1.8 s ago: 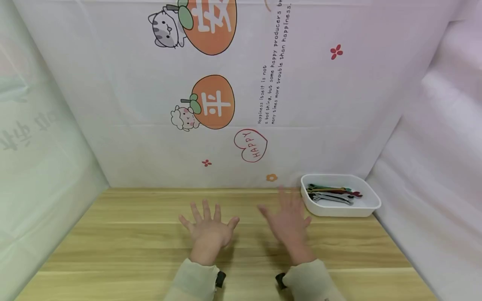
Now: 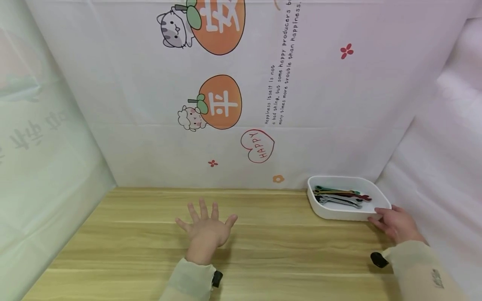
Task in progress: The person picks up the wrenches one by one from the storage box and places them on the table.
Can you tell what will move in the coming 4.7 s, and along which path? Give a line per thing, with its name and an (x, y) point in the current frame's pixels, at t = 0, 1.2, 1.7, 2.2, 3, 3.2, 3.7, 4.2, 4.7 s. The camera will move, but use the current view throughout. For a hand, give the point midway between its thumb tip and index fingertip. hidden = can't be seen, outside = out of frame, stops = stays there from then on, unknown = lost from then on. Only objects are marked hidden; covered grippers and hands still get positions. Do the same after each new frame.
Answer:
white plastic storage box: (349, 199) (340, 215) (333, 223) (326, 232) (308, 245) (307, 245) (292, 250) (278, 254) (269, 258)
right hand: (389, 207) (383, 222) (375, 223) (368, 233) (351, 235) (347, 234) (332, 238) (319, 241) (311, 243)

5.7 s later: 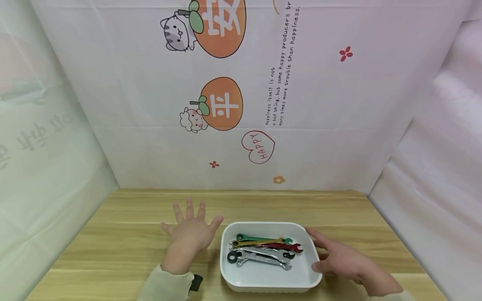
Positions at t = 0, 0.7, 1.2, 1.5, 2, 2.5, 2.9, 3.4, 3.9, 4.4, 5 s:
left hand: (216, 208) (218, 209) (216, 211) (227, 214) (244, 215) (261, 227) (268, 241) stops

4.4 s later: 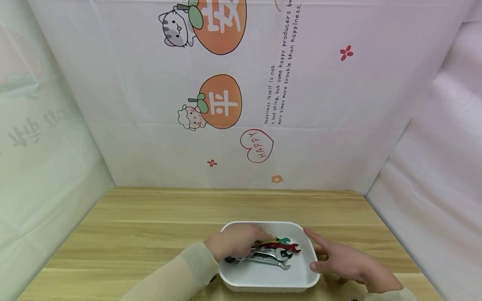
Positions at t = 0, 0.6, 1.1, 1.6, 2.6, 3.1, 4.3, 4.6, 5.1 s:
gold wrench: (258, 243) (256, 243) (254, 244) (256, 237) (212, 209) (168, 215) (108, 232) (103, 235) (101, 236)
left hand: (265, 244) (265, 243) (264, 240) (267, 230) (219, 199) (173, 205) (115, 222) (110, 225) (107, 227)

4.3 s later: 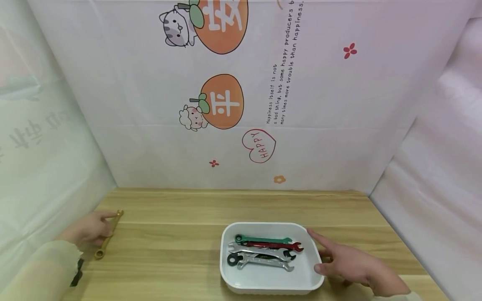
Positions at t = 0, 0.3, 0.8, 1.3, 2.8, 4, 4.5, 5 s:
left hand: (117, 223) (112, 226) (109, 228) unknown

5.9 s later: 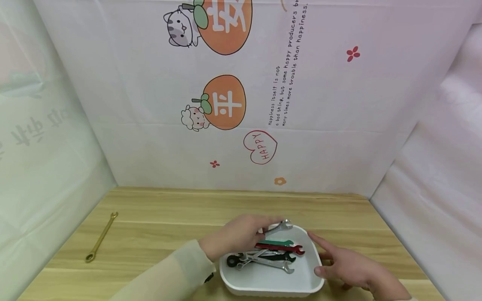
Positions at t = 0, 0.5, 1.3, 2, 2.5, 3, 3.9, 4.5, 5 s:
large silver open-end wrench: (264, 235) (258, 228) (227, 217) (183, 234) (164, 240) (163, 242) (144, 243) (117, 239) (113, 239)
left hand: (279, 228) (269, 212) (234, 201) (192, 216) (174, 226) (171, 225) (156, 223) (131, 217) (125, 215)

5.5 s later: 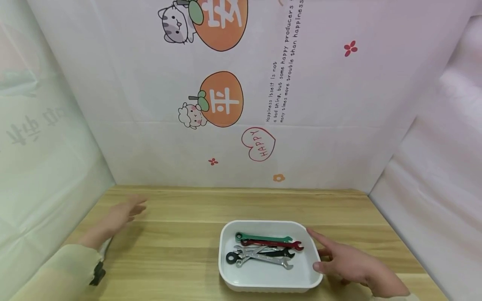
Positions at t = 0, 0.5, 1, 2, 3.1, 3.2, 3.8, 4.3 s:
silver combination wrench: (265, 259) (265, 259) (265, 259) (266, 260) (265, 254) (265, 252) (262, 235) (247, 226)
left hand: (147, 200) (219, 216) (269, 234) (282, 252) (278, 246) (279, 244) (275, 224) (256, 213)

